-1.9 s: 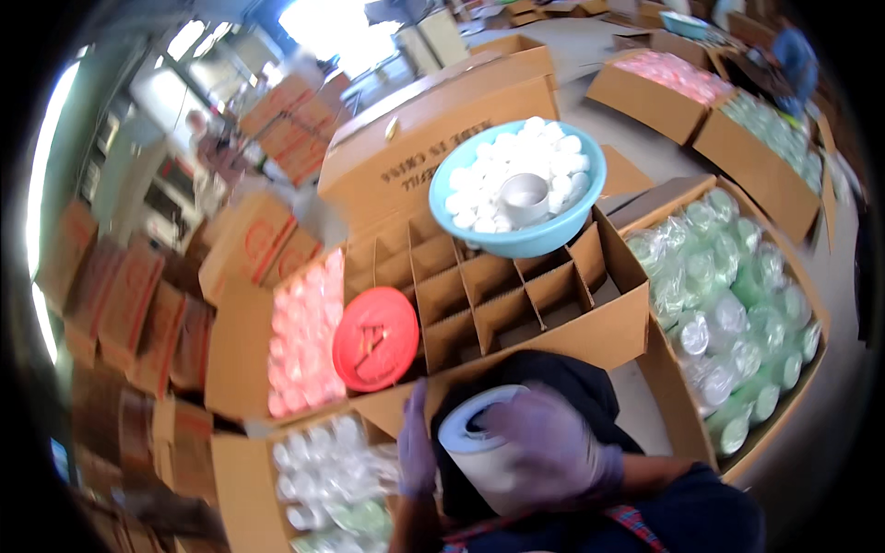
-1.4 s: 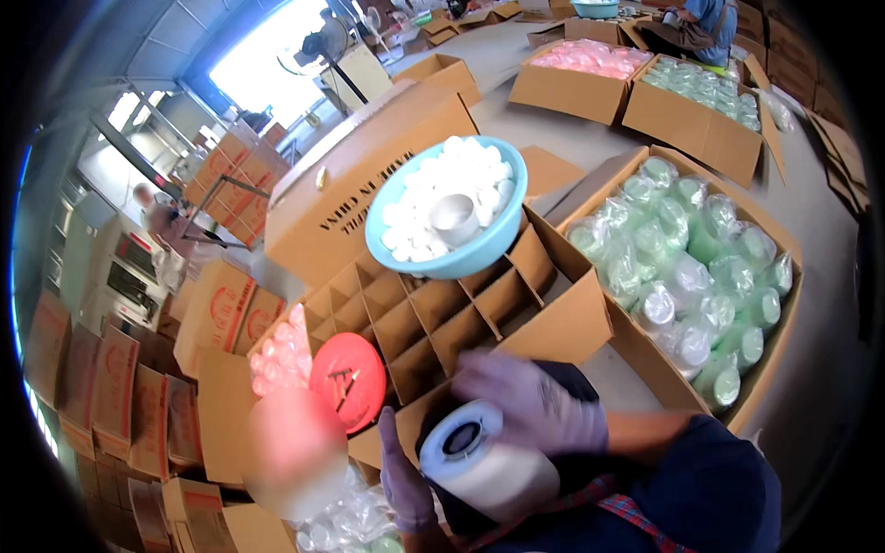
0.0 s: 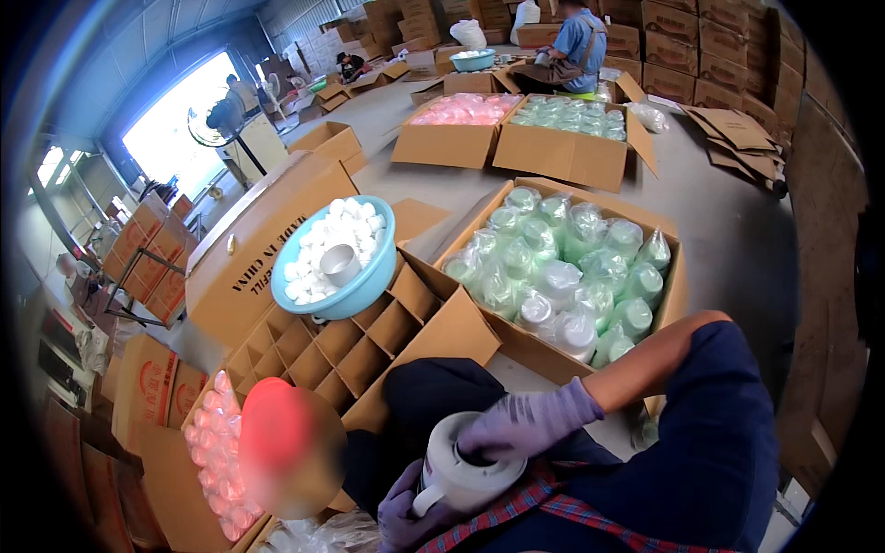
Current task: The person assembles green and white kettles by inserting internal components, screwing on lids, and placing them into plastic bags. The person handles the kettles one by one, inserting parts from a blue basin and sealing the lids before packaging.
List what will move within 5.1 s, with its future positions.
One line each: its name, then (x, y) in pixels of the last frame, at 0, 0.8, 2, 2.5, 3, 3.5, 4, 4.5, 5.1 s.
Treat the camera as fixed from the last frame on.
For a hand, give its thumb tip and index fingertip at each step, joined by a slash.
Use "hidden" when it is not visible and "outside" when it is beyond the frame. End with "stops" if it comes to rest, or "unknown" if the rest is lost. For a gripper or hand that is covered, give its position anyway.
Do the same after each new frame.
white kettle: (467, 467) (426, 444) (467, 484) (468, 477) (430, 465) (411, 453) (427, 443) (438, 475) (410, 448)
two-pronged wrench tool: (264, 425) (264, 425) (473, 471) (485, 438) (383, 446) (346, 455) (334, 440) (283, 429) (283, 429)
left hand: (443, 500)/(431, 489) (433, 480)/(429, 481) (414, 481)/(448, 440) (448, 503)/(438, 494) (417, 494)/(412, 489) (406, 496)/(404, 484) (412, 488)/(417, 485) (418, 509)/(410, 505) (396, 491)/(387, 480)
right hand: (484, 457)/(471, 447) (432, 419)/(437, 402) (504, 450)/(485, 457) (499, 444)/(479, 434) (384, 445)/(379, 436) (360, 453)/(343, 456) (329, 404)/(317, 411) (279, 369)/(274, 362) (291, 290)/(289, 288)

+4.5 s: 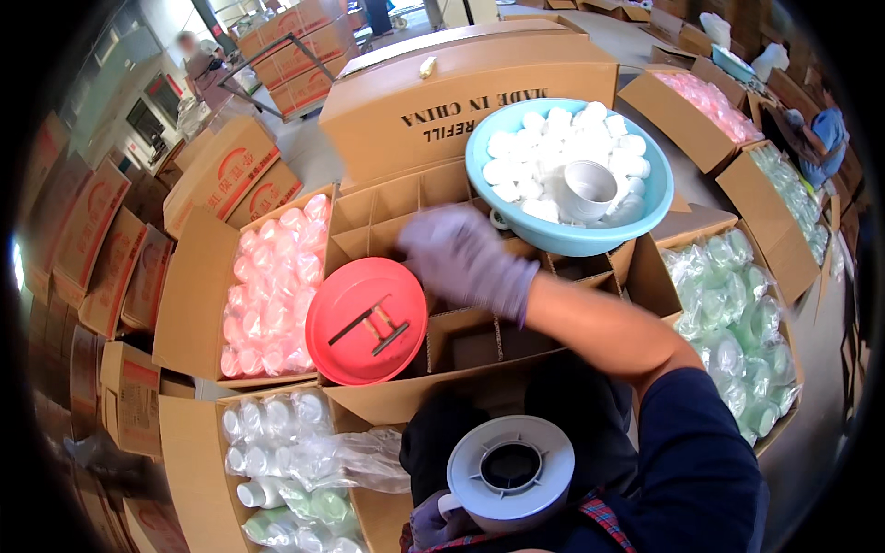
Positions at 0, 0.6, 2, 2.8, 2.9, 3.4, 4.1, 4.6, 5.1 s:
white kettle: (507, 477) (520, 456) (501, 464) (556, 496) (553, 499) (540, 514) (534, 505) (543, 503) (543, 501)
white cup lid: (585, 189) (585, 189) (585, 189) (614, 462) (606, 495) (557, 462) (542, 439) (545, 447) (563, 441)
white stopper: hidden hidden (484, 420) (575, 453) hidden hidden hidden hidden hidden
clear plastic bag: (359, 459) (359, 459) (359, 459) (359, 459) (359, 459) (359, 459) (325, 388) (422, 412) (480, 377)
left hand: (465, 504)/(456, 489) (469, 491)/(474, 482) (468, 487)/(471, 466) (520, 542)/(520, 512) (526, 542)/(528, 512) (539, 522)/(524, 493) (421, 404)/(410, 387) (409, 465)/(355, 439) (439, 385)/(420, 366)
right hand: (426, 261)/(424, 248) (494, 167)/(489, 162) (554, 413)/(558, 350) (644, 454)/(578, 453) (612, 489)/(541, 483) (598, 462)/(544, 403) (570, 449)/(548, 384) (567, 464)/(552, 407) (583, 441)/(573, 390)

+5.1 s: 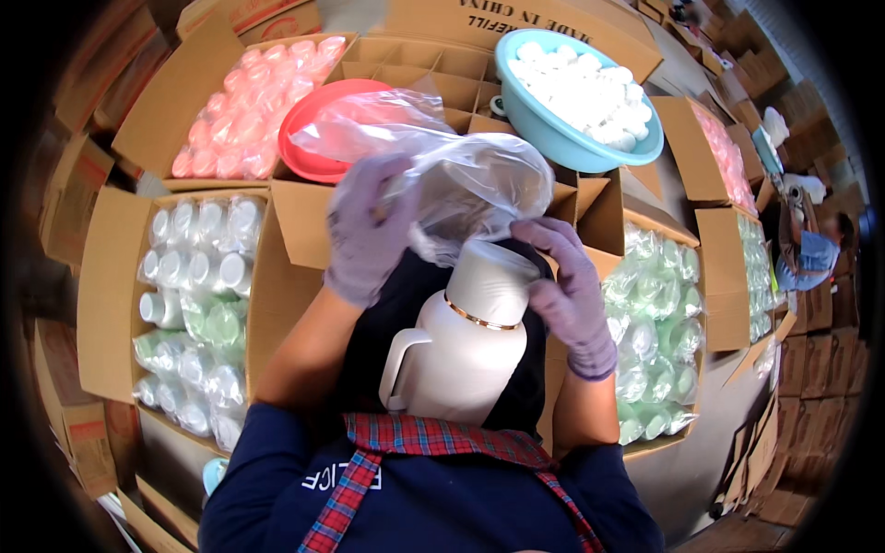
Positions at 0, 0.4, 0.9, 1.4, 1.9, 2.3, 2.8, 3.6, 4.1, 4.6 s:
white kettle: (459, 353) (459, 353) (459, 353) (459, 353) (459, 353) (459, 353) (459, 353) (450, 348) (437, 341) (443, 334)
white cup lid: (491, 282) (471, 277) (471, 277) (471, 277) (471, 277) (471, 277) (471, 277) (474, 261) (453, 248) (464, 249)
clear plastic bag: (442, 173) hidden hidden hidden (170, 372) stops
clear plastic bag: hidden (708, 339) (699, 333) (738, 277) (610, 163) (523, 162) (470, 213) (530, 301) (483, 323) (472, 307)
left hand: (393, 188)/(385, 162) (164, 255)/(164, 249) (262, 227)/(253, 200) (384, 221)/(411, 140) (470, 95)/(468, 61) (407, 150)/(396, 115) (399, 226)/(410, 204) (358, 323)/(362, 305) (364, 345)/(372, 329) (367, 359)/(364, 342)
right hand: (510, 291)/(514, 238) (570, 306)/(574, 296) (660, 334)/(671, 330) (595, 284)/(603, 201) (518, 217)/(585, 146) (525, 169)/(528, 138) (520, 206)/(520, 192) (500, 318)/(513, 284) (468, 360)/(485, 325) (502, 339)/(513, 314)

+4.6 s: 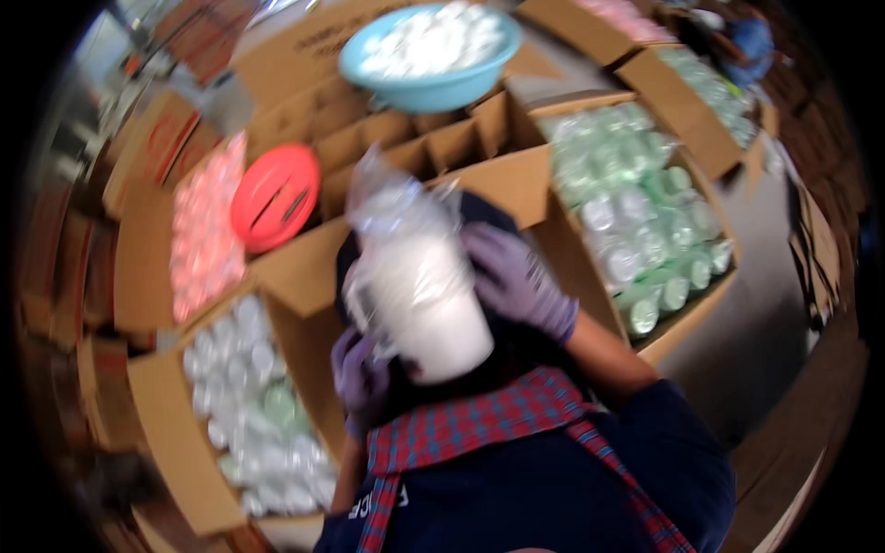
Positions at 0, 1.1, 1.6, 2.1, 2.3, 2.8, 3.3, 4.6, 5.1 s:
white kettle: (422, 297) (425, 307) (551, 289) (676, 195) (657, 194) (641, 190) (641, 190) (641, 190) hidden
white cup lid: (394, 221) (387, 221) (603, 244) (702, 206) (674, 197) (649, 187) (649, 187) (649, 187) hidden
clear plastic bag: (408, 256) (419, 298) (572, 276) (680, 193) (660, 191) (640, 190) (640, 190) (640, 190) hidden
green kettle: (658, 188) (658, 188) (658, 188) (658, 188) (658, 188) (658, 188) (671, 204) (268, 279) (237, 231)
green cup lid: (675, 181) (675, 181) (675, 181) (675, 181) (675, 181) (675, 181) (683, 202) hidden (533, 405)
left hand: (379, 356)/(365, 342) (358, 361)/(339, 338) (496, 363)/(488, 317) (553, 251)/(566, 238) (559, 243)/(570, 229) (573, 201)/(576, 195) (579, 214)/(583, 202) (285, 309)/(248, 299) (256, 259)/(217, 237)
right hand: (472, 272)/(466, 245) (544, 367)/(521, 351) (562, 312)/(545, 288) (657, 180)/(656, 174) (621, 194)/(622, 197) (671, 169)/(672, 173) (662, 174)/(667, 176) (588, 266)/(587, 267) (541, 420)/(568, 398)

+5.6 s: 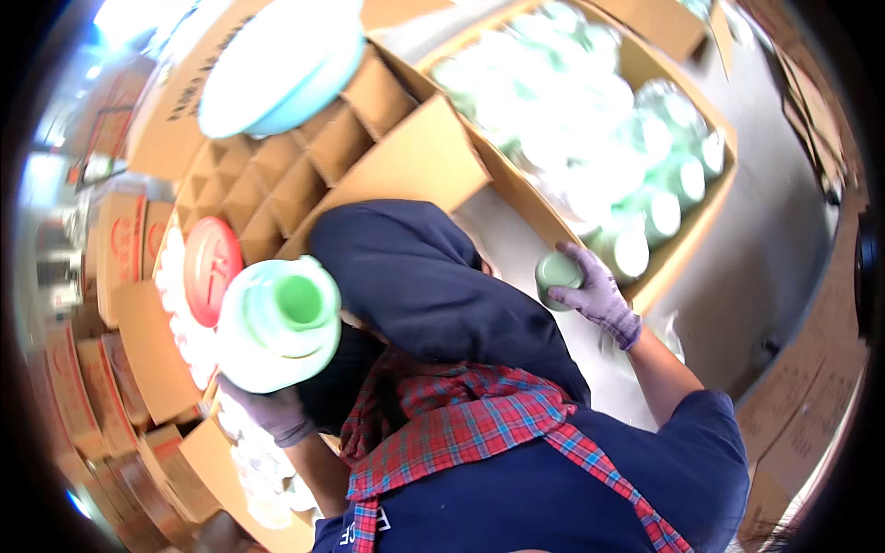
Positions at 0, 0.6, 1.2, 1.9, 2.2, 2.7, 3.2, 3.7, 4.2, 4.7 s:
green kettle: (279, 325) (355, 312) (381, 313) (325, 334) (325, 338) (313, 346) (354, 363) (376, 354) (374, 364) (376, 363)
green cup lid: (559, 279) (365, 117) (254, 76) (254, 76) (254, 76) (254, 76) hidden hidden hidden hidden
thin metal scraper blade: (209, 277) (209, 277) (209, 277) (209, 277) (236, 256) (183, 269) (455, 276) (388, 303) (377, 306) (390, 309)
left hand: (246, 361)/(220, 352) (298, 353)/(312, 326) (320, 336)/(341, 310) (324, 330)/(306, 275) (315, 331)/(308, 276) (287, 349)/(289, 286) (328, 356)/(386, 307) (358, 333)/(405, 283) (361, 335)/(389, 291) (364, 339)/(389, 295)
right hand: (546, 292)/(562, 243) (357, 138)/(361, 83) (283, 256)/(245, 218) (220, 251)/(215, 248) (226, 296)/(228, 295) (200, 235)/(196, 230) (480, 289)/(462, 268) (460, 287)/(401, 272) (442, 306)/(394, 279) (461, 316)/(420, 285)

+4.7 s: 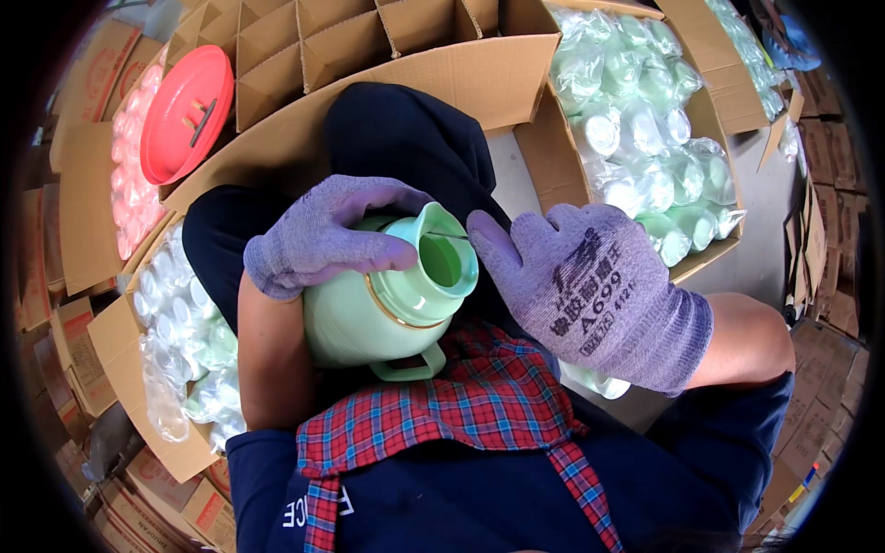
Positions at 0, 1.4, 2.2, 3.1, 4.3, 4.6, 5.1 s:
green kettle: (387, 294) (416, 327) (306, 280) (377, 242) (365, 259) (367, 254) (338, 229)
thin metal scraper blade: (451, 236) (489, 313) hidden (476, 237) (465, 287) (464, 289) (548, 71)
left hand: (405, 266)/(431, 216) (438, 346)/(413, 256) (376, 316)/(276, 234) (413, 289)/(380, 221) (429, 304)/(419, 301) (436, 302)/(415, 293) (437, 257)/(404, 162)
right hand: (530, 275)/(495, 221) (527, 363)/(510, 338) (408, 290)/(339, 236) (525, 251)/(494, 213) (494, 323)/(476, 287) (489, 321)/(467, 297) (544, 99)/(545, 79)

